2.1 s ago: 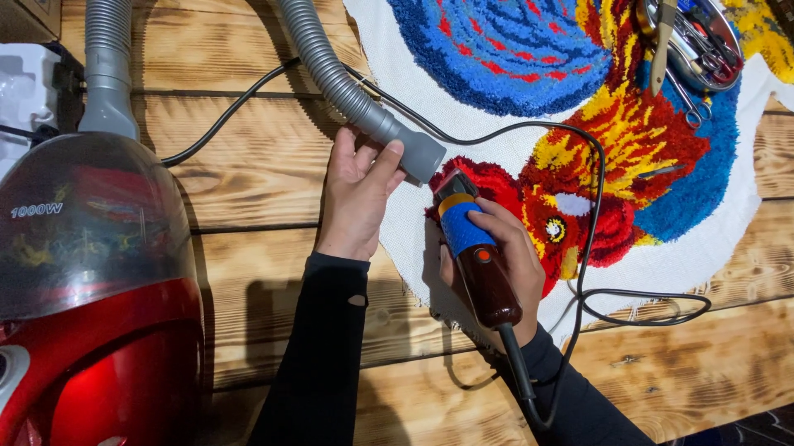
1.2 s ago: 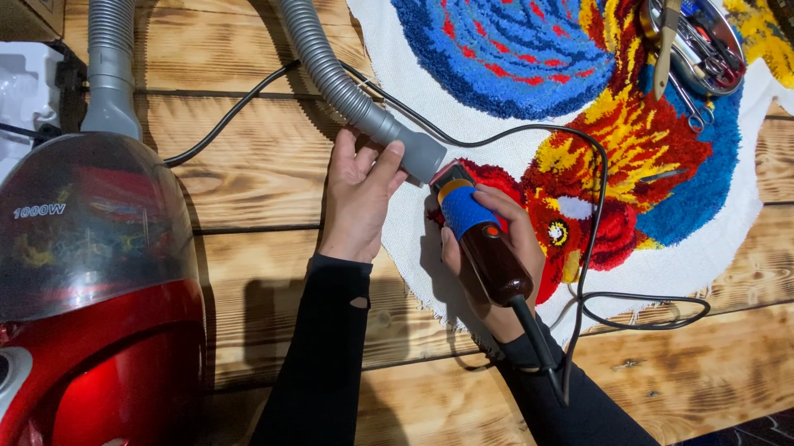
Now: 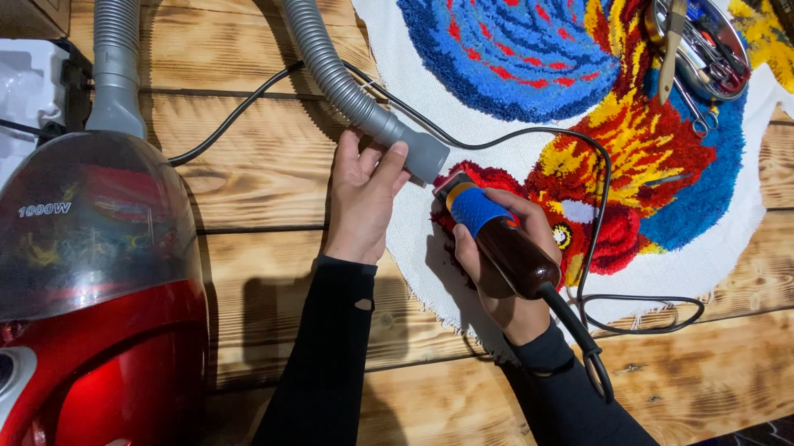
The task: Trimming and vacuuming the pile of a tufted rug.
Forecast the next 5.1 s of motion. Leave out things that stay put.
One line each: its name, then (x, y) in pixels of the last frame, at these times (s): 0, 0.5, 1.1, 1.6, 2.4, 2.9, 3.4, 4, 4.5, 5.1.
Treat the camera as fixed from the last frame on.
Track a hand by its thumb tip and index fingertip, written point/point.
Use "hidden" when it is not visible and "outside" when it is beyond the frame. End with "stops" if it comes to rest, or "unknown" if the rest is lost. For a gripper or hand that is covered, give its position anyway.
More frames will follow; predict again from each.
maroon electric clipper with blue tape: (496, 237) (502, 228) (636, 218) (644, 219) (633, 214) (621, 211) (626, 208) (614, 208) (616, 209) (610, 199)
gray ribbed vacuum hose with nozzle: (324, 66) (325, 66) (374, 67) (370, 65) (350, 61) (348, 63) (359, 62) (361, 64) (348, 63) (348, 62)
left hand: (402, 145)/(384, 120) (404, 146)/(387, 121) (443, 170)/(426, 136) (451, 169)/(431, 149) (444, 162)/(421, 134) (444, 161)/(420, 134) (449, 159)/(427, 134) (447, 160)/(428, 135) (438, 156)/(417, 133) (437, 157)/(417, 134)
right hand: (456, 233)/(495, 195) (459, 225)/(495, 190) (602, 216)/(623, 193) (629, 213)/(604, 238) (608, 199)/(593, 212) (594, 195)/(579, 202) (601, 192)/(588, 203) (586, 192)/(571, 200) (590, 192)/(576, 203) (584, 185)/(570, 195)

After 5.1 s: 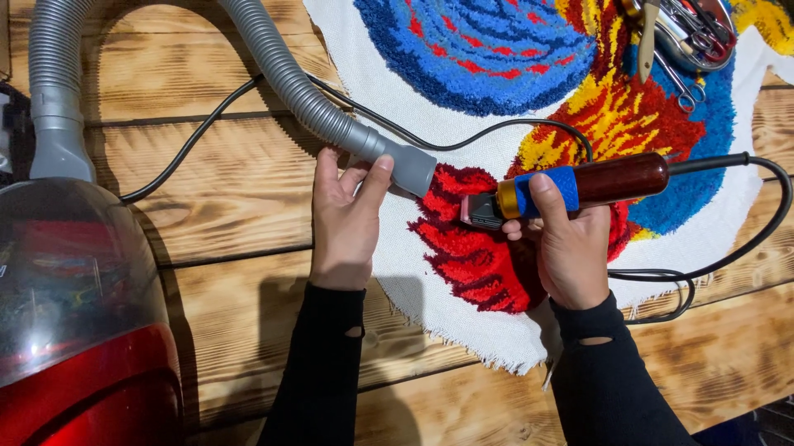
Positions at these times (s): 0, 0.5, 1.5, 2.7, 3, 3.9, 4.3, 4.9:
maroon electric clipper with blue tape: (569, 190) (566, 187) (559, 177) (539, 167) (552, 168) (525, 172) (553, 172) (528, 173)
left hand: (388, 161)/(367, 138) (380, 158)/(353, 133) (378, 158)/(351, 133) (379, 156)/(355, 127) (381, 157)/(358, 127) (372, 156)/(347, 127) (376, 155)/(355, 124) (372, 154)/(354, 126)
right hand: (542, 178)/(530, 188) (537, 174)/(530, 180) (527, 169)/(522, 175) (506, 159)/(503, 168) (523, 157)/(514, 171) (495, 159)/(487, 170) (540, 160)/(523, 175) (502, 162)/(497, 168)

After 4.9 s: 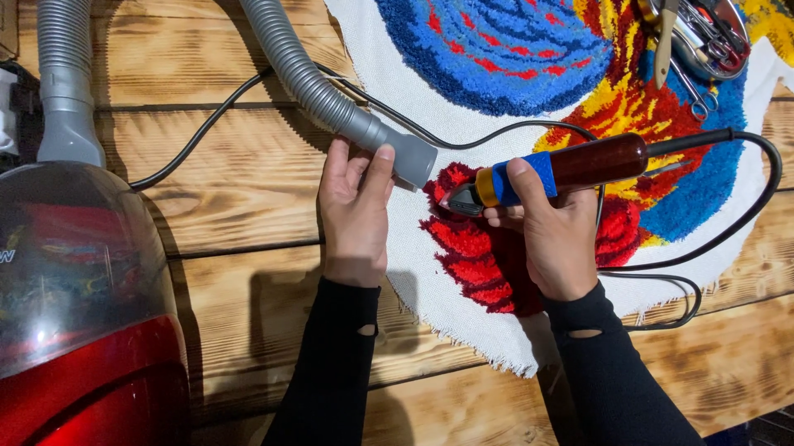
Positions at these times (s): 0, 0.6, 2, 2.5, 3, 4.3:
maroon electric clipper with blue tape: (546, 175) (535, 173) (527, 168) (521, 163) (539, 171) (515, 171)
right hand: (521, 163)/(513, 169) (510, 161)/(503, 170) (501, 159)/(496, 163) (493, 157)/(489, 161) (508, 171)/(511, 175) (479, 173)/(481, 176)

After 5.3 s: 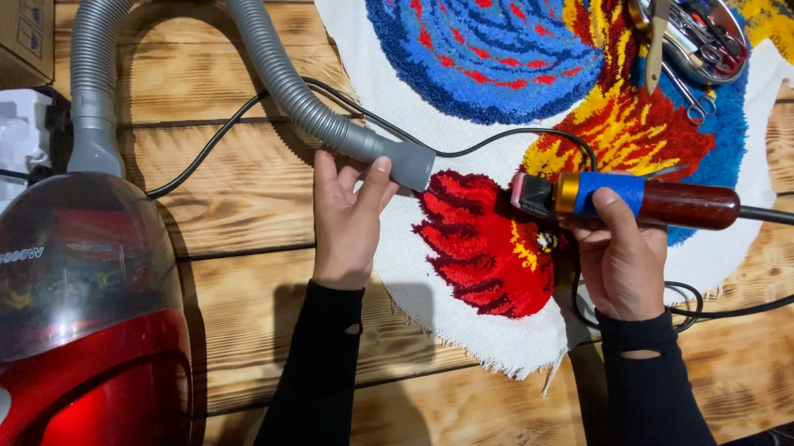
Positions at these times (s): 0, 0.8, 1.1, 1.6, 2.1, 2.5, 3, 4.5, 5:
maroon electric clipper with blue tape: (628, 201) (641, 188) (594, 205) (553, 216) (546, 217) (549, 218) (548, 220) (564, 211) (569, 206)
gray ribbed vacuum hose with nozzle: (278, 74) (340, 51) (311, 32) (312, 29) (318, 33) (315, 35) (321, 37) (317, 25) (315, 21)
left hand: (384, 161)/(358, 134) (432, 169)/(421, 134) (400, 136)/(387, 110) (392, 143)/(383, 109) (393, 148)/(385, 117) (386, 140)/(377, 108) (393, 145)/(385, 113) (402, 150)/(394, 122) (403, 151)/(393, 125)
right hand: (607, 195)/(606, 181) (622, 187)/(627, 175) (572, 207)/(582, 178) (517, 225)/(539, 188) (507, 225)/(527, 189) (509, 223)/(532, 188) (508, 226)/(528, 192) (538, 211)/(553, 181) (547, 206)/(554, 180)

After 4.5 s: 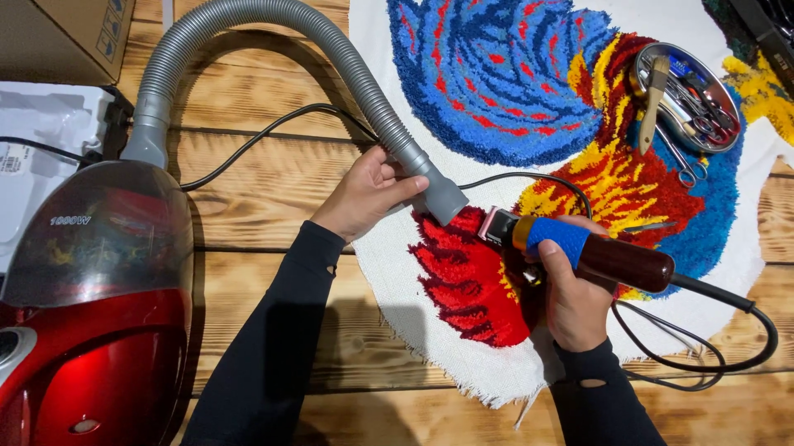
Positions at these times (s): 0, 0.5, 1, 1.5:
right hand: (549, 247)/(567, 220) (558, 244)/(568, 219) (550, 244)/(561, 218) (523, 256)/(555, 230)

